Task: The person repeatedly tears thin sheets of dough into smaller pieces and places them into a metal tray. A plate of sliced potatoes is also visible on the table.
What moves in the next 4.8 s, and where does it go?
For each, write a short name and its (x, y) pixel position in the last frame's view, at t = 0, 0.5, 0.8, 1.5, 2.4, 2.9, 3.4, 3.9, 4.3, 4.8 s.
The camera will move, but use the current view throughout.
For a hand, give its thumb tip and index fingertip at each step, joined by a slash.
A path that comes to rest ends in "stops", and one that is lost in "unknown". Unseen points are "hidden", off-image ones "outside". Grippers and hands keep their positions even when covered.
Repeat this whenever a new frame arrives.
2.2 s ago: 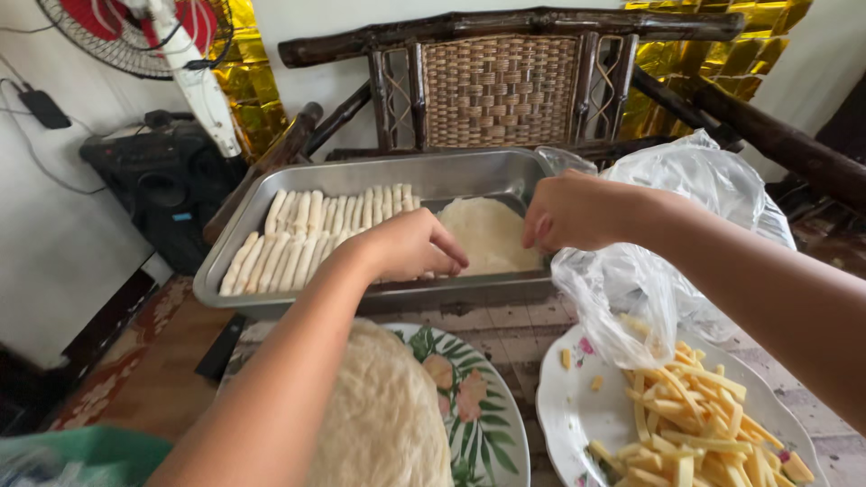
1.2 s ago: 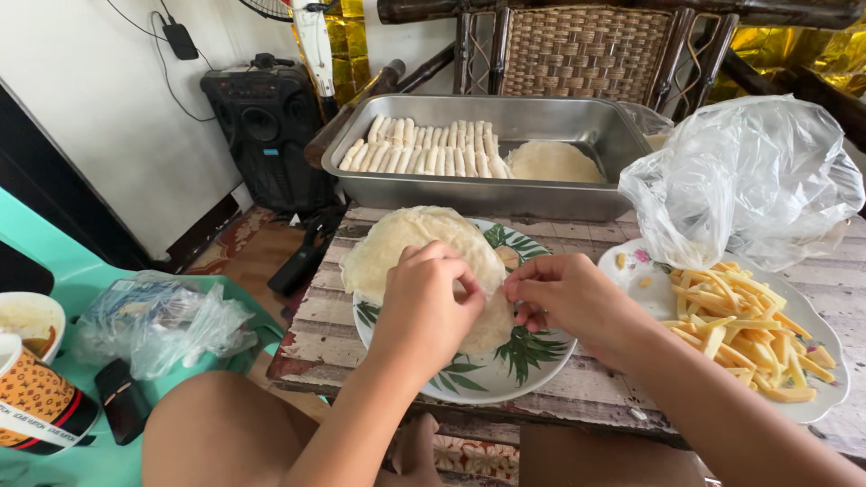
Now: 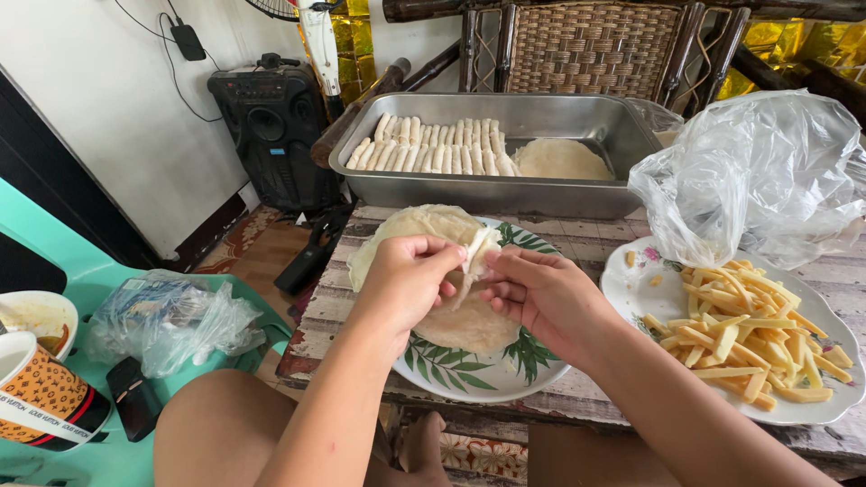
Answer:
thin round dough sheet: (433, 257) (435, 257) (433, 255) (440, 253) (440, 252) (453, 243) (401, 232) (305, 202) (236, 154) (459, 186)
left hand: (463, 252)/(465, 264) (462, 255)/(464, 263) (461, 255)/(464, 262) (487, 257)/(471, 266) (459, 255)/(458, 257) (445, 241)/(453, 244) (363, 226)/(404, 217) (242, 174)/(256, 155) (271, 150)/(295, 135) (446, 144)/(445, 100)
right hand: (498, 254)/(486, 262) (483, 259)/(474, 268) (480, 255)/(473, 270) (491, 265)/(483, 274) (485, 264)/(492, 269) (490, 262)/(474, 253) (487, 261)/(462, 240) (505, 269)/(487, 246) (459, 251)/(469, 171) (493, 138)/(478, 130)

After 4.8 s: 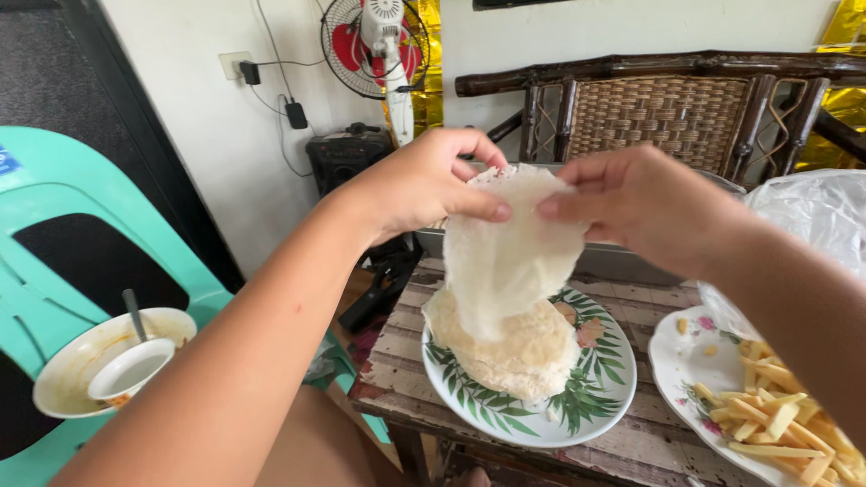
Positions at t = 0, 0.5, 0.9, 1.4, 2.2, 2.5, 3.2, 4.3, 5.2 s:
thin round dough sheet: (511, 249) (589, 176) (604, 223) (601, 242) (602, 225) (613, 222) (618, 231) stops
thin round dough sheet: (507, 345) (507, 345) (507, 345) (507, 345) (507, 345) (507, 345) (507, 345) (486, 326) (488, 325)
left hand: (502, 216)/(503, 181) (562, 123)/(563, 125) (584, 222)/(590, 221) (589, 217)/(568, 212) (601, 204)/(606, 192) (609, 198)/(614, 186) (565, 210)/(569, 204) (538, 374)/(532, 364) (529, 337)/(525, 333)
right hand: (542, 213)/(530, 204) (639, 113)/(627, 122) (662, 208)/(649, 205) (614, 221)/(637, 207) (613, 219)/(636, 214) (617, 210)/(624, 210) (616, 206)/(620, 197) (593, 346)/(569, 337) (581, 333)/(567, 343)

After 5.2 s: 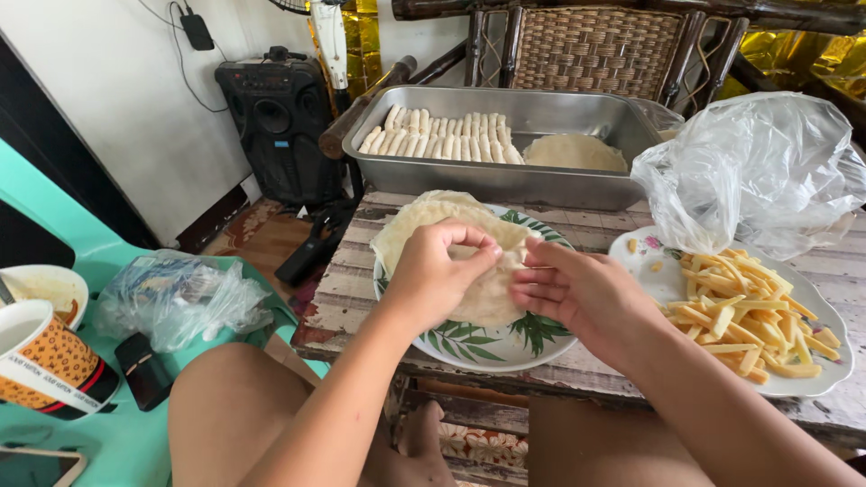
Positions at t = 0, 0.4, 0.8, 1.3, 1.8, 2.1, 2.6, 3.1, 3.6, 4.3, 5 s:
thin round dough sheet: (449, 254) (444, 250) (449, 249) (457, 250) (452, 242) (456, 241) (450, 225) (396, 213) (300, 170) (345, 137) (561, 64)
left hand: (496, 255)/(491, 253) (523, 260)/(508, 252) (520, 251)/(507, 252) (499, 243)/(494, 242) (479, 239)/(485, 243) (472, 236)/(479, 238) (417, 220)/(447, 232) (348, 212)/(371, 187) (270, 122)/(303, 103) (339, 90)/(387, 69) (542, 20)/(540, 11)
right hand: (544, 250)/(530, 262) (541, 253)/(525, 248) (540, 252)/(522, 244) (538, 255)/(523, 253) (524, 267)/(509, 249) (511, 237)/(504, 226) (520, 251)/(506, 230) (524, 256)/(510, 239) (496, 210)/(506, 191) (390, 97)/(396, 49) (582, 26)/(589, 25)

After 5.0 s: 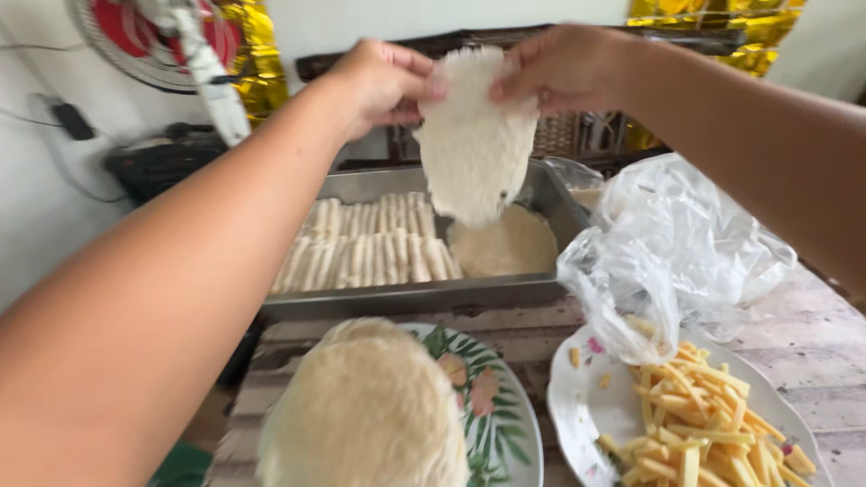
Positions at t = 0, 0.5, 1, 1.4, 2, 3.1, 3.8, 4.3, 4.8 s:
thin round dough sheet: (475, 135) (509, 217) (505, 231) (505, 231) (505, 231) (505, 231) (505, 231) hidden hidden
thin round dough sheet: (365, 413) (365, 413) (365, 392) (367, 394) (367, 389) (376, 362) (155, 346) (343, 366) (507, 177)
left hand: (444, 91)/(441, 79) (477, 254)/(493, 246) (451, 449)/(426, 398) (433, 420)/(426, 420) (451, 385)/(442, 389) (376, 362)/(375, 375) (32, 333)/(47, 309) (295, 300)/(349, 265) (466, 127)/(467, 122)
right hand: (489, 95)/(497, 91) (560, 226)/(540, 228) (461, 355)/(451, 353) (472, 366)/(462, 359) (478, 367)/(467, 356) (445, 362)/(451, 363) (483, 373)/(490, 375) (357, 318)/(340, 240) (521, 110)/(521, 112)

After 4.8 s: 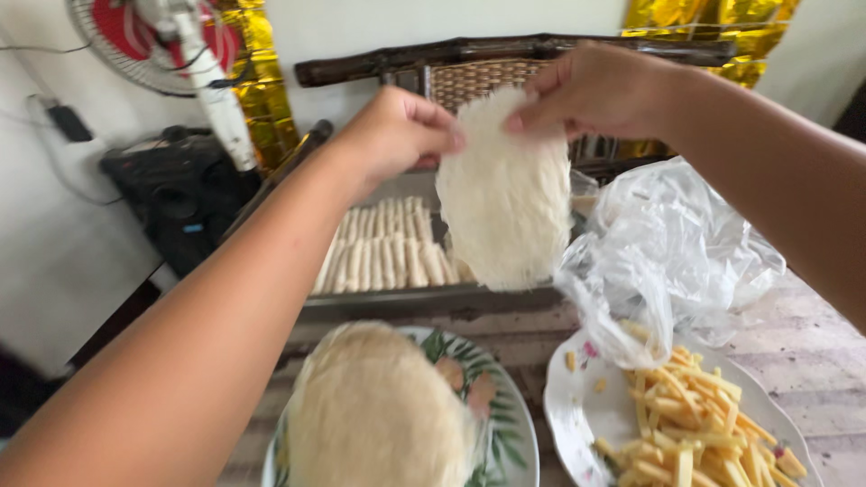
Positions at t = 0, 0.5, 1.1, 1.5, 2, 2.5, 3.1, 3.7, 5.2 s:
thin round dough sheet: (505, 192) (512, 219) (508, 236) (508, 236) (508, 236) (508, 236) hidden hidden hidden
thin round dough sheet: (379, 413) (379, 413) (389, 405) (386, 393) (441, 248) (508, 157) (506, 236) stops
thin round dough sheet: hidden hidden hidden hidden (385, 388) (385, 388) (385, 388) (385, 388) (371, 347)
left hand: (465, 143)/(467, 138) (483, 243)/(495, 244) (372, 360)/(361, 341) (384, 320)/(373, 314) (452, 206)/(456, 196) (483, 124)/(483, 133) (498, 195)/(492, 180) (505, 260)/(500, 253) (388, 384)/(381, 379)
right hand: (520, 127)/(520, 128) (553, 232)/(536, 234) (417, 356)/(423, 341) (389, 344)/(402, 334) (466, 210)/(463, 220) (550, 135)/(541, 145) (537, 196)/(531, 192) (532, 256)/(536, 256) (448, 431)/(446, 419)

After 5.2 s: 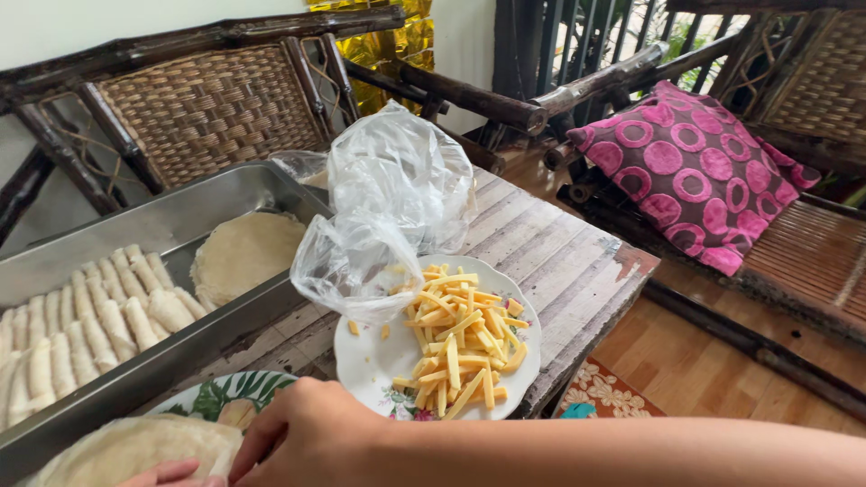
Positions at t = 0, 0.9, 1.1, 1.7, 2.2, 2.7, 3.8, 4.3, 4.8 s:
thin round dough sheet: (149, 457) (155, 483) outside outside outside outside outside stops
left hand: (215, 472)/(204, 472) outside outside outside (163, 485)/(165, 484) outside/(204, 485) outside outside outside
right hand: outside/(247, 477) outside outside outside outside (213, 469)/outside (249, 474)/(236, 476) (250, 467)/(249, 450) (245, 456)/(239, 472)

